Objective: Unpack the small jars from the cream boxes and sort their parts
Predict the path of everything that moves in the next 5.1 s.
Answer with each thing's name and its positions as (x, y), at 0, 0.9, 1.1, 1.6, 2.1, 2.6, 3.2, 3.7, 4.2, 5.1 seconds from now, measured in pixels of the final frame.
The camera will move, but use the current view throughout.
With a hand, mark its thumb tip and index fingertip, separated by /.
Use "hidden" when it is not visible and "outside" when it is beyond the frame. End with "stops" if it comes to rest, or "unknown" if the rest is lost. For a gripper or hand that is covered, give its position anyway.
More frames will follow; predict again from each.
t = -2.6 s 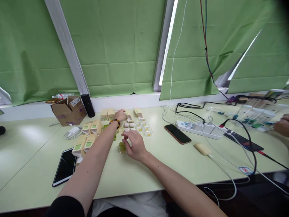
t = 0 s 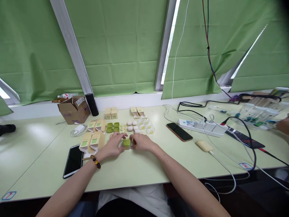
green jar lid: (127, 142) (123, 130) (124, 129) (122, 128) (122, 132) (123, 132) (123, 130) (127, 134) (131, 130) (129, 142)
clear jar shell with yellow sticker: (127, 147) (123, 134) (124, 133) (123, 132) (120, 135) (120, 136) (122, 134) (123, 136) (124, 135) (121, 132)
left hand: (124, 148)/(129, 138) (117, 131)/(118, 128) (120, 133)/(122, 131) (119, 132)/(119, 127) (120, 137)/(119, 131) (119, 137)/(118, 132) (118, 131)/(120, 128) (126, 137)/(126, 131) (126, 138)/(123, 131) (122, 136)/(118, 130)
right hand: (133, 148)/(131, 143) (125, 138)/(126, 128) (126, 136)/(127, 127) (126, 135)/(126, 126) (125, 138)/(125, 129) (125, 139)/(126, 130) (128, 131)/(128, 127) (128, 131)/(129, 133) (132, 126)/(134, 129) (129, 137)/(129, 138)

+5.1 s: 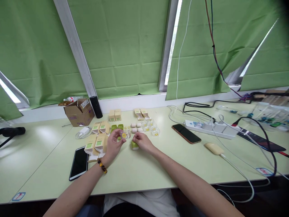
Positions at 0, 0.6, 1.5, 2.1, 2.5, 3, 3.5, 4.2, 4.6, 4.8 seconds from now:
clear jar shell with yellow sticker: (126, 134) (122, 134) (129, 133) (126, 134) (127, 137) (148, 129) stops
left hand: (126, 138)/(122, 132) (118, 130)/(123, 130) (126, 136)/(127, 131) (122, 134)/(125, 130) (121, 132)/(129, 135) (125, 134)/(125, 132) (126, 136)/(127, 134) (126, 136)/(127, 135) (125, 137)/(127, 135) (127, 144)/(129, 137)
right hand: (133, 139)/(134, 141) (133, 137)/(133, 143) (132, 138)/(131, 129) (131, 139)/(133, 126) (132, 139)/(128, 134) (150, 129)/(149, 131) (155, 131)/(153, 133) (154, 133)/(153, 133) (152, 132)/(150, 132) (139, 143)/(136, 135)

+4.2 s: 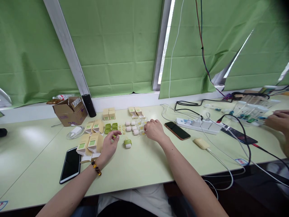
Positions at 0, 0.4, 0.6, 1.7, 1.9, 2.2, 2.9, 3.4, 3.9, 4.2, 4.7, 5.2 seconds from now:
green jar lid: (127, 142) (127, 142) (127, 142) (124, 131) (125, 133) (124, 134) (122, 132) (113, 127) (118, 131) (124, 134) stops
small white inner jar: (128, 146) (128, 146) (128, 146) (123, 134) (122, 133) (121, 134) (120, 133) (115, 131) (116, 132) (122, 135) (123, 137) (124, 137)
left hand: (120, 135)/(121, 134) (119, 136)/(121, 134) (122, 143)/(124, 135) (120, 134)/(121, 128) (121, 136)/(120, 128) (122, 137)/(123, 129) (121, 136)/(119, 130) (113, 130)/(115, 126) (118, 134)/(117, 128) (121, 139)/(124, 131) (123, 140)/(126, 132) (122, 139)/(126, 133)
right hand: (147, 131)/(146, 131) (146, 130)/(144, 130) (133, 141)/(130, 134) (124, 138)/(123, 129) (124, 138)/(123, 129) (124, 138)/(122, 129) (126, 135)/(125, 126) (127, 132)/(126, 128) (126, 134)/(126, 128) (124, 136)/(122, 130) (124, 135)/(121, 132) (125, 135)/(120, 131)

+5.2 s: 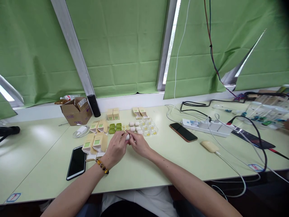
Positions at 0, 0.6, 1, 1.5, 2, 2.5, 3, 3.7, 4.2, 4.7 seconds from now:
green jar lid: (128, 135) (128, 136) (132, 129) (131, 129) (145, 120) (144, 120) (142, 121) (138, 125) (131, 130) (129, 130)
small white inner jar: (128, 137) (124, 135) (115, 128) (116, 129) (123, 132) (133, 131) (133, 132) (133, 133) hidden hidden
left hand: (126, 139)/(130, 134) (124, 137)/(126, 132) (114, 128)/(115, 125) (115, 129)/(117, 125) (125, 135)/(123, 128) (134, 134)/(134, 134) (134, 134)/(134, 133) (132, 134)/(134, 130) (122, 135)/(124, 130) (125, 138)/(126, 130)
right hand: (129, 135)/(124, 131) (126, 140)/(125, 131) (132, 132)/(131, 126) (131, 132)/(131, 126) (144, 121)/(145, 116) (143, 121)/(144, 117) (141, 123)/(143, 118) (136, 129)/(139, 121) (131, 135)/(133, 126) (132, 132)/(131, 131)

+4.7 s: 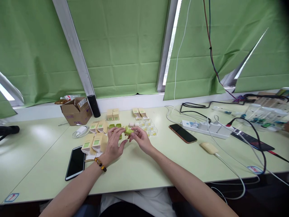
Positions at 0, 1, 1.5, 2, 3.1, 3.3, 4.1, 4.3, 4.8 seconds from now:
left hand: (125, 139)/(125, 130) (128, 139)/(125, 130) (127, 137)/(124, 132) (123, 135)/(124, 133) (123, 136)/(125, 137) (123, 136)/(125, 137) (124, 136)/(124, 130) (124, 138)/(123, 128) (123, 138)/(126, 130)
right hand: (131, 133)/(131, 131) (130, 131)/(130, 141) (127, 136)/(129, 129) (126, 138)/(126, 130) (126, 140)/(126, 131) (126, 140)/(126, 131) (127, 139)/(126, 130) (128, 136)/(128, 129) (126, 140)/(126, 129)

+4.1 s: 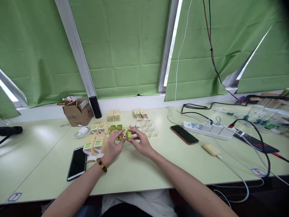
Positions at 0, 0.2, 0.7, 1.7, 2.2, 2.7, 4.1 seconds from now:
right hand: (128, 139)/(128, 131) (129, 137)/(129, 130) (127, 141)/(128, 130) (132, 137)/(127, 137) (132, 136)/(130, 138) (132, 136)/(130, 139) (135, 136)/(132, 138)

